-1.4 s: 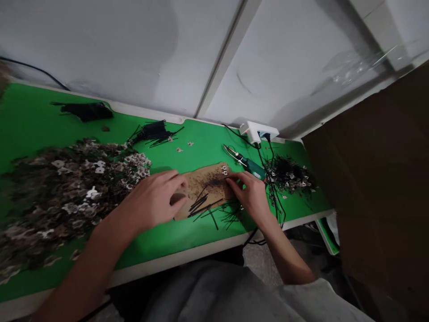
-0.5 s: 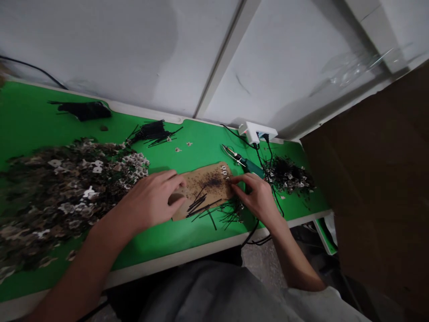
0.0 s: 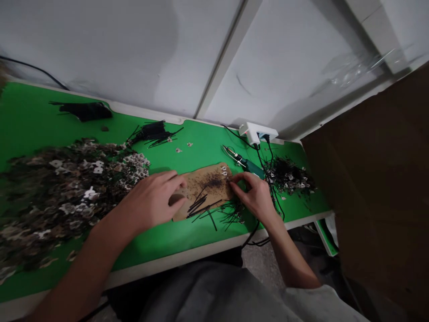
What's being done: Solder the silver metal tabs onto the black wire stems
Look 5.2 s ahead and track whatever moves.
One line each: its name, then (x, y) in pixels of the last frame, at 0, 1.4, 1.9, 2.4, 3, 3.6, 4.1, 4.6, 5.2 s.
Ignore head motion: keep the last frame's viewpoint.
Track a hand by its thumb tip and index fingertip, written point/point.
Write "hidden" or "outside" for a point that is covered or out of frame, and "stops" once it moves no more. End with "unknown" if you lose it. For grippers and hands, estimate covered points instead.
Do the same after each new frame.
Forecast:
silver metal tab: (190, 144) (190, 144) (190, 144) (190, 144) (190, 144) (190, 144) (191, 142) (225, 166) (224, 166)
left hand: (182, 196)/(183, 191) (181, 195)/(182, 191) (180, 195)/(182, 191) (181, 195)/(181, 191) (180, 195)/(182, 191) (182, 189)/(183, 191) (181, 180)/(182, 188) (182, 184)/(182, 190) (180, 184)/(180, 191)
right hand: (233, 183)/(232, 183) (233, 177)/(231, 179) (233, 177)/(232, 179) (222, 170)/(225, 167) (224, 169)/(224, 170) (221, 158)/(220, 159) (195, 142)/(191, 143) (228, 165)/(226, 167) (226, 165)/(224, 167)

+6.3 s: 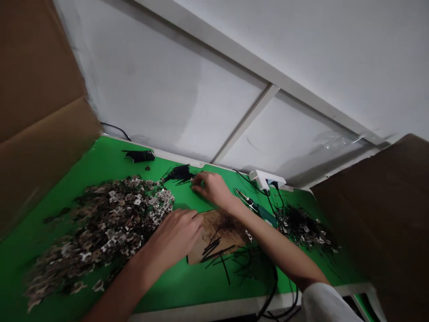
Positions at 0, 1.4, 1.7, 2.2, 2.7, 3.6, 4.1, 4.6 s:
silver metal tab: (198, 190) (198, 190) (198, 190) (197, 190) (196, 191) (235, 206) (239, 208) hidden
silver metal tab: (192, 182) (201, 186) hidden hidden hidden hidden hidden hidden
right hand: (194, 187)/(192, 184) (204, 187)/(200, 189) (203, 190)/(199, 188) (197, 191)/(193, 187) (196, 192)/(195, 194) (233, 205)/(235, 208) (239, 207)/(240, 208) (242, 209)/(240, 209)

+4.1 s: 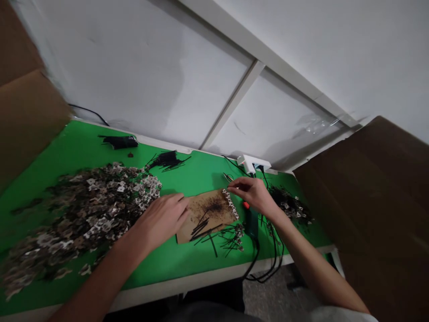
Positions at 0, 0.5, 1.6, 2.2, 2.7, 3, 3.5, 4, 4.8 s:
green soldering gun: (252, 215) (252, 215) (252, 215) (252, 215) (252, 215) (254, 204) (260, 204) (260, 207) (279, 211)
left hand: (185, 208)/(185, 212) (186, 208)/(185, 213) (185, 209)/(184, 214) (185, 208)/(184, 212) (188, 209)/(186, 212) (212, 247)/(212, 243) (208, 252)/(206, 256) (209, 251)/(203, 261) (199, 248)/(197, 253)
right hand: (226, 188)/(227, 190) (229, 191)/(228, 190) (228, 190)/(228, 192) (221, 194)/(219, 193) (231, 192)/(231, 194) (249, 207)/(257, 205) (247, 208)/(259, 214) (249, 212)/(263, 218) (264, 219)/(277, 233)

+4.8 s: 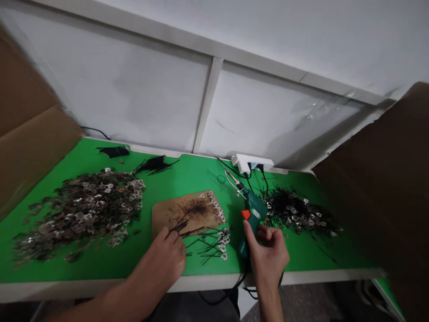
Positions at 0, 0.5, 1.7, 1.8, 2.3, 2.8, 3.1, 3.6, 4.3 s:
green soldering gun: (255, 211) (292, 218) (274, 237) (270, 235) (266, 234) stops
left hand: (177, 250)/(175, 255) (172, 253)/(173, 259) (183, 205)/(187, 209) (182, 208)/(187, 211) (170, 217)/(173, 221) (172, 219)/(172, 223) (170, 222)/(172, 225) (185, 230)/(185, 216) (180, 235)/(184, 222)
right hand: (246, 222)/(263, 240) (275, 231)/(287, 242) (258, 241)/(259, 240) (255, 239)/(258, 239) (250, 238)/(256, 238) stops

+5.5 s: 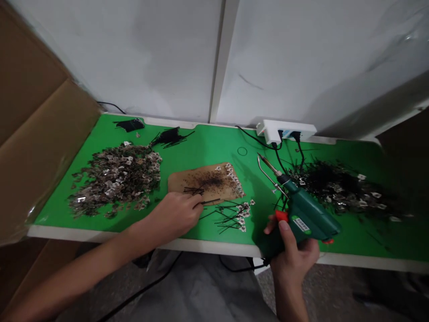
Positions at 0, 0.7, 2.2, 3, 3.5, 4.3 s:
green soldering gun: (303, 215) (304, 218) (270, 201) (267, 199) stops
black wire stem: hidden (200, 189) (209, 167) (210, 169) stops
left hand: (195, 210)/(192, 213) (191, 191)/(190, 194) (204, 170)/(207, 168) (208, 173)/(209, 171) (208, 172)/(209, 171) (207, 170)/(214, 160)
right hand: (279, 217)/(282, 219) (281, 219)/(282, 218) (259, 207)/(259, 202) (257, 206)/(254, 203) (258, 205)/(254, 202) (256, 206)/(257, 209)

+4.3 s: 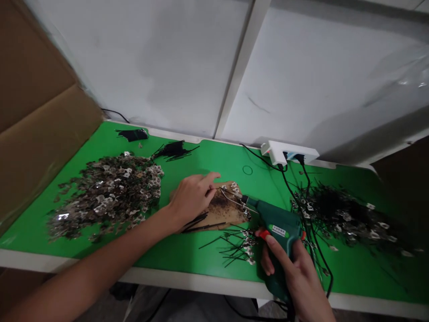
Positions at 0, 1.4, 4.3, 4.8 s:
green soldering gun: (278, 228) (283, 233) hidden (323, 282)
scorched cardboard pad: (208, 208) (208, 208) (204, 206) (200, 199)
left hand: (211, 189)/(219, 178) (211, 187)/(217, 183) (222, 210)/(223, 215) (227, 210)/(230, 209)
right hand: (268, 236)/(267, 237) (267, 238)/(271, 246) unknown

